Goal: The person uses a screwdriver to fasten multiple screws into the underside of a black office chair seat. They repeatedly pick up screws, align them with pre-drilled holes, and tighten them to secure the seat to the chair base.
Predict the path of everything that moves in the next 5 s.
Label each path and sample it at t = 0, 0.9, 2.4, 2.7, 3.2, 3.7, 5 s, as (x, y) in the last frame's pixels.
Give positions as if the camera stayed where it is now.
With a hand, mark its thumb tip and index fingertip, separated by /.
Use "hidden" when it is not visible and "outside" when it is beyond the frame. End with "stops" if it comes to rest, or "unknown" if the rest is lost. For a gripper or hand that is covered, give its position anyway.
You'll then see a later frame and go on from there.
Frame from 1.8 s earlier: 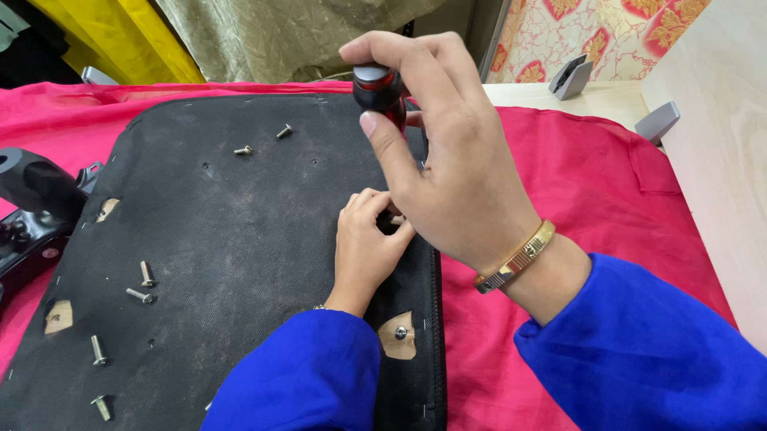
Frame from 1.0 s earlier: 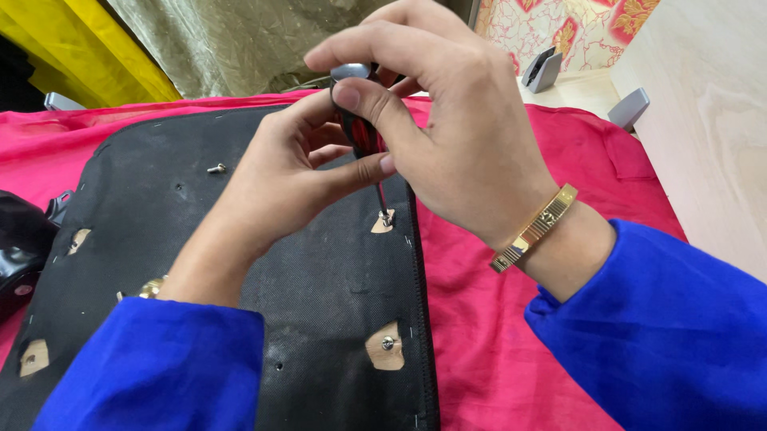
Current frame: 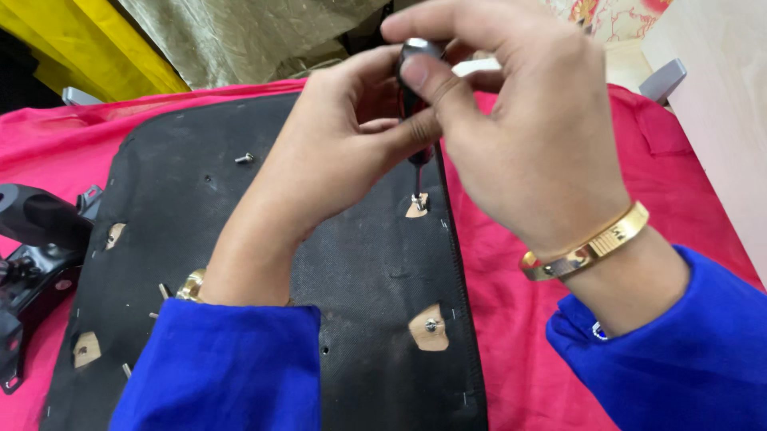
red and black screwdriver: (419, 126) (399, 111) (436, 102) (475, 94) (563, 130) (573, 203) (460, 251)
silver screw: (418, 204) (386, 197) hidden (395, 182) (358, 184) (371, 214) (371, 214)
left hand: (445, 116)/(446, 74) (437, 107)/(436, 51) (438, 192)/(403, 130) (430, 204)/(382, 151) (375, 189)/(367, 178) (415, 266)/(418, 243) (442, 290)/(436, 279)
right hand: (415, 64)/(398, 30) (392, 62)/(388, 42) (419, 119)/(437, 30) (491, 80)/(550, 19) (562, 119)/(629, 70) (546, 211)/(620, 137) (446, 167)/(456, 196)

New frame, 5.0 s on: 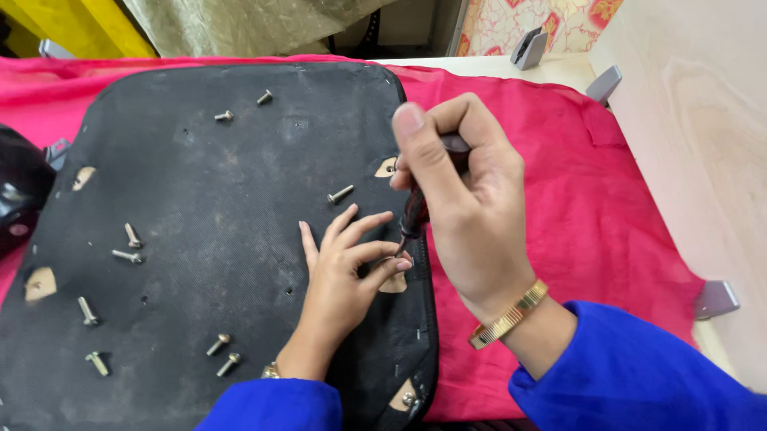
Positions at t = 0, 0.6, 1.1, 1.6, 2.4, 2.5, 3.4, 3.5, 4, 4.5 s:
red and black screwdriver: (419, 201) (381, 202) (397, 202) (400, 223) (411, 201) (427, 200) (403, 192) (401, 192) (379, 197) (376, 200)
left hand: (407, 265)/(402, 256) (407, 255)/(401, 233) (416, 256)/(404, 237) (412, 265)/(396, 240) (403, 277)/(402, 260) (399, 273)/(398, 260) (397, 266)/(391, 252) (398, 267)/(392, 252) (401, 275)/(395, 246) (405, 272)/(394, 259)
right hand: (408, 119)/(417, 151) (335, 127)/(380, 189) (379, 167)/(383, 153) (455, 110)/(402, 191) (422, 87)/(420, 151) (465, 90)/(442, 152) (364, 155)/(404, 203) (362, 162)/(397, 201) (394, 91)/(361, 190) (376, 123)/(370, 147)

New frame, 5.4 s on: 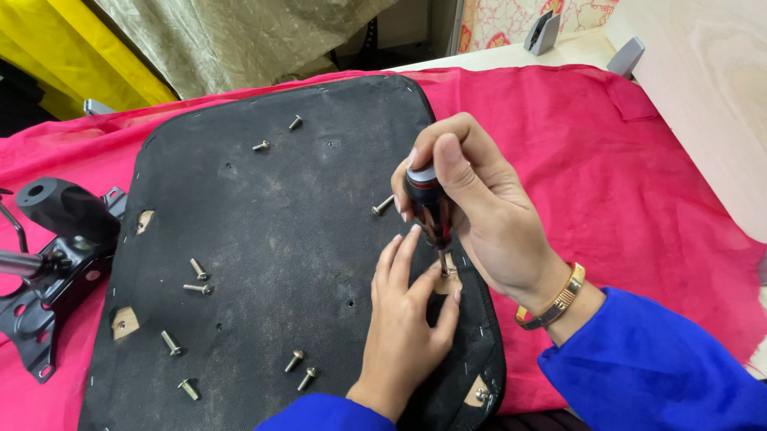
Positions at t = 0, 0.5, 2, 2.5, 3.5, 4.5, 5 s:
red and black screwdriver: (433, 215) (440, 209) (447, 216) (442, 215) (437, 232) (439, 216) (450, 216)
silver screw: (445, 274) (448, 276) (452, 278) (446, 285) (447, 295) (458, 284) (474, 276)
left hand: (459, 297)/(441, 265) (474, 310)/(444, 266) (445, 151)/(463, 134) (450, 157)/(453, 137) (448, 164)/(450, 124) (446, 155)/(451, 112) (438, 152)/(443, 105)
right hand: (450, 144)/(419, 166) (458, 144)/(423, 143) (444, 192)/(427, 144) (442, 183)/(416, 140) (423, 209)/(425, 164) (442, 190)/(410, 149) (435, 188)/(411, 151)

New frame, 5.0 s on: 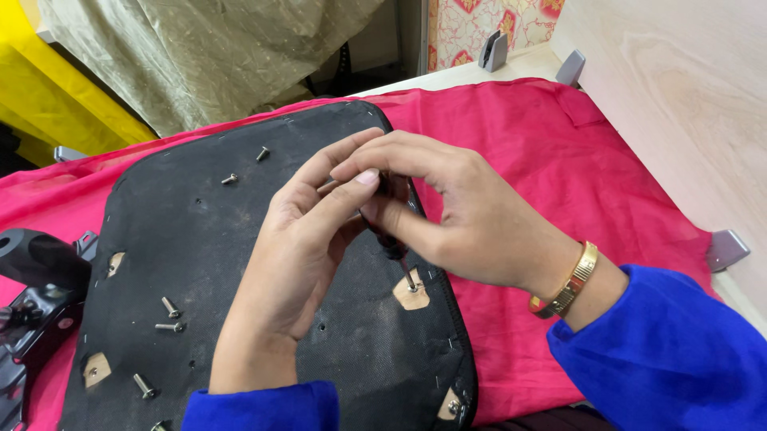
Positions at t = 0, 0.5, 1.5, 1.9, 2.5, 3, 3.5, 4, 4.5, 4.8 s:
red and black screwdriver: (388, 233) (389, 240) (392, 269) (398, 245) (373, 236) (367, 236) (380, 239) (383, 244) (381, 255) (391, 252)
silver screw: (412, 289) (415, 291) (398, 305) (416, 273) (408, 282) (379, 290) (396, 289) (402, 293) (412, 295) (415, 300)
left hand: (368, 176)/(377, 132) (374, 182)/(383, 145) (390, 211)/(394, 170) (368, 195)/(371, 166) (361, 195)/(356, 157) (353, 166)/(363, 149) (385, 184)/(386, 160) (374, 205)/(376, 180) (371, 204)/(373, 179) (381, 190)/(385, 166)
right hand: (371, 209)/(342, 178) (379, 217)/(342, 180) (388, 270)/(368, 233) (372, 279)/(356, 224) (397, 256)/(372, 218) (358, 216)/(332, 200) (395, 198)/(352, 201) (389, 226)/(341, 212) (383, 230)/(339, 224) (379, 242)/(345, 206)

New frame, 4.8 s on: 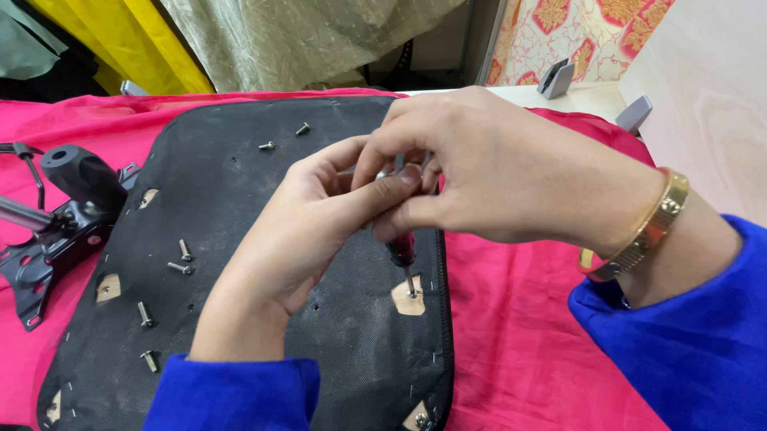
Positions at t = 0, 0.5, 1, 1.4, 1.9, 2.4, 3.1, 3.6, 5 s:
red and black screwdriver: (400, 242) (423, 217) (425, 228) (403, 230) (399, 228) (398, 235) (401, 234) (401, 221) (399, 218)
left hand: (406, 179)/(416, 157) (387, 121)/(410, 116) (403, 238)/(430, 181) (412, 253)/(421, 206) (417, 241)/(423, 192) (419, 239)/(424, 197) (417, 238)/(413, 209) (398, 207)/(405, 162) (400, 208)/(403, 170)
right hand: (391, 229)/(366, 187) (411, 208)/(409, 157) (412, 206)/(408, 173) (379, 229)/(363, 201) (387, 200)/(364, 183) (387, 215)/(364, 194) (401, 191)/(366, 178) (402, 164)/(378, 161) (396, 160)/(375, 146)

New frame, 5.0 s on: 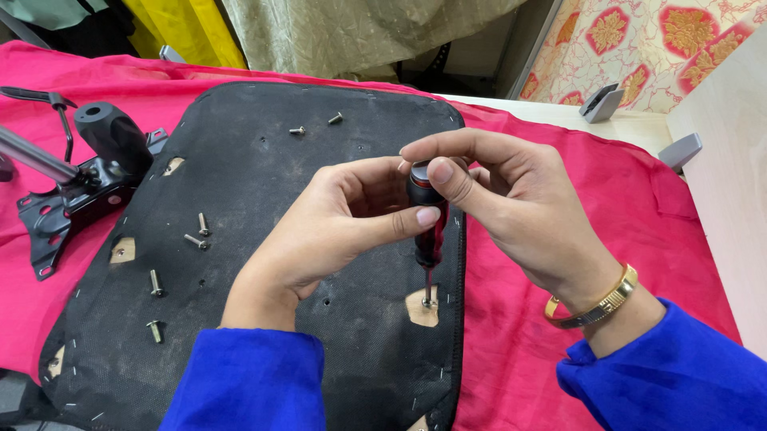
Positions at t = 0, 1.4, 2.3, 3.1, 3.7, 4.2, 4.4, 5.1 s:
red and black screwdriver: (428, 230) (425, 231) (431, 230) (432, 230) (431, 226) (439, 234) stops
silver screw: (427, 303) (423, 294) (428, 288) (427, 286) (428, 290) (426, 292) (426, 291) (426, 300)
left hand: (431, 220)/(437, 181) (438, 234)/(451, 191) (437, 237)/(450, 202) (434, 241)/(446, 193) (430, 230)/(444, 187) (441, 246)/(452, 197) (442, 242)/(453, 198) (455, 241)/(465, 193)
right hand: (435, 172)/(415, 155) (436, 188)/(418, 170) (428, 195)/(415, 173) (430, 208)/(422, 172) (431, 184)/(417, 150) (435, 199)/(428, 180) (432, 200)/(425, 176) (446, 197)/(437, 168)

